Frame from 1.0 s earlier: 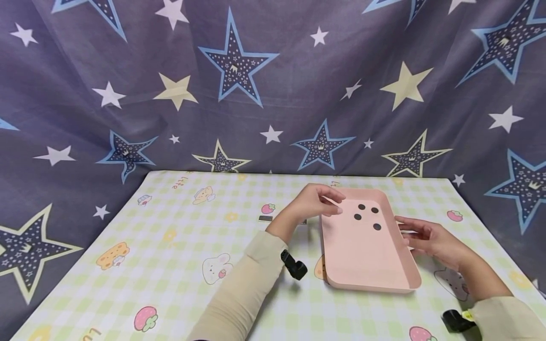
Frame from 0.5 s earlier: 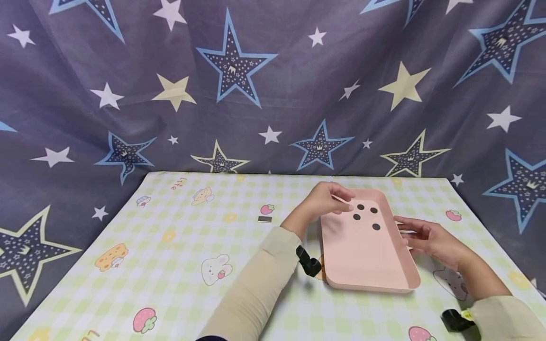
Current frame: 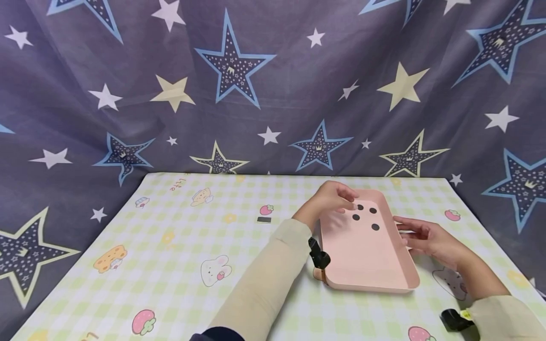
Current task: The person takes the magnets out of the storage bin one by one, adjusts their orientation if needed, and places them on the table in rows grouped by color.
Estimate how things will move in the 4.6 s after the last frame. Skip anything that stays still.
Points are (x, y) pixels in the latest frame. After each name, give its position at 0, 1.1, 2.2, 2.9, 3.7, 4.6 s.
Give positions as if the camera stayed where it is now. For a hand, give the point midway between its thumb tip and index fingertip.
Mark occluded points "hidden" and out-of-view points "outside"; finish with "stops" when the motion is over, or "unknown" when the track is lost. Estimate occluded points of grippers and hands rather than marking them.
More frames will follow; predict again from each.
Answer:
round black magnet: (356, 217) (356, 217) (359, 222) (367, 214) (362, 206) (347, 207)
left hand: (349, 202) (350, 217) (352, 222) (358, 215) (354, 207) (340, 208)

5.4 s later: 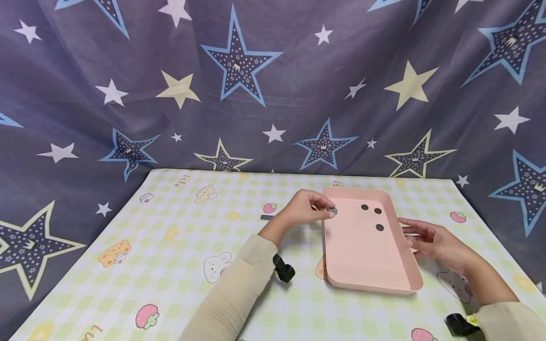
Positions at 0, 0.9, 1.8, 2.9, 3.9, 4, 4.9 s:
round black magnet: (334, 211) (313, 219) (297, 232) (297, 242) stops
left hand: (326, 211) (306, 218) (290, 231) (289, 241) (297, 227) (299, 226) (319, 220)

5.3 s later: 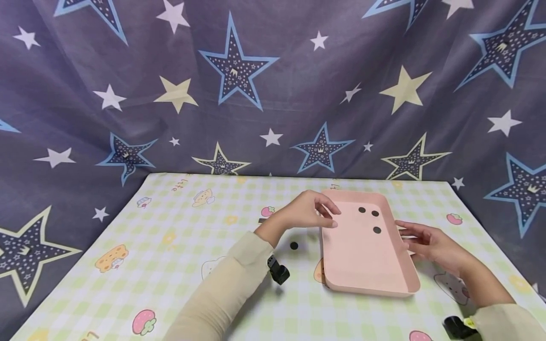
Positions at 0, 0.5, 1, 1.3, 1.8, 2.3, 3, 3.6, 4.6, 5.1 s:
round black magnet: (377, 230) (377, 230) (377, 230) (377, 230) (377, 230) (377, 230) (376, 232) (377, 233) (379, 226) (374, 219)
left hand: (330, 220) (344, 214) (357, 210) (366, 209) (370, 215) (370, 228) (370, 234) (369, 236) (371, 228) (367, 221)

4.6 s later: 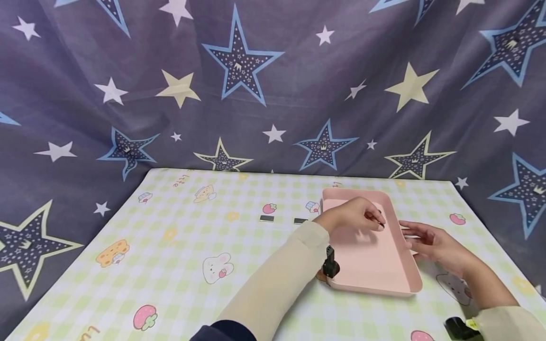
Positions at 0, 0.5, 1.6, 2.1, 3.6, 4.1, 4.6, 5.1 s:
round black magnet: (381, 224) (377, 218) (347, 216) (333, 218) (284, 233) (278, 241) stops
left hand: (374, 226) (370, 219) (341, 217) (328, 219) (278, 234) (273, 243) (271, 242) (273, 234)

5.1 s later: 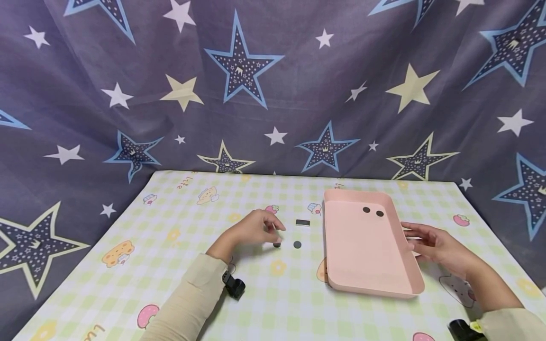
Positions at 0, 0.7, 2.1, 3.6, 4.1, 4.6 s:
left hand: (275, 235) (288, 225) (334, 213) (367, 203) (367, 201) (363, 203)

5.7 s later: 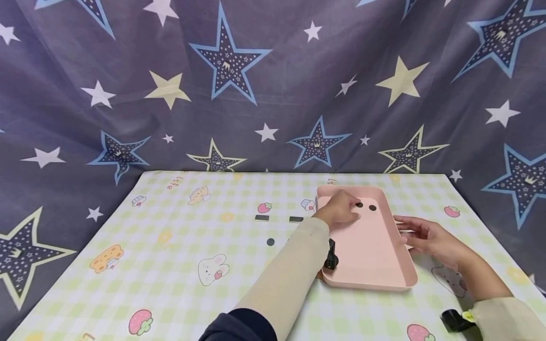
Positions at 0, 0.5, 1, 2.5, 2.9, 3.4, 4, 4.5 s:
round black magnet: (359, 205) (358, 213) (360, 212) (362, 196) (361, 195) (355, 197) (345, 199) (333, 201)
left hand: (352, 208) (352, 214) (353, 213) (355, 197) (354, 195) (348, 196) (338, 199) (326, 201)

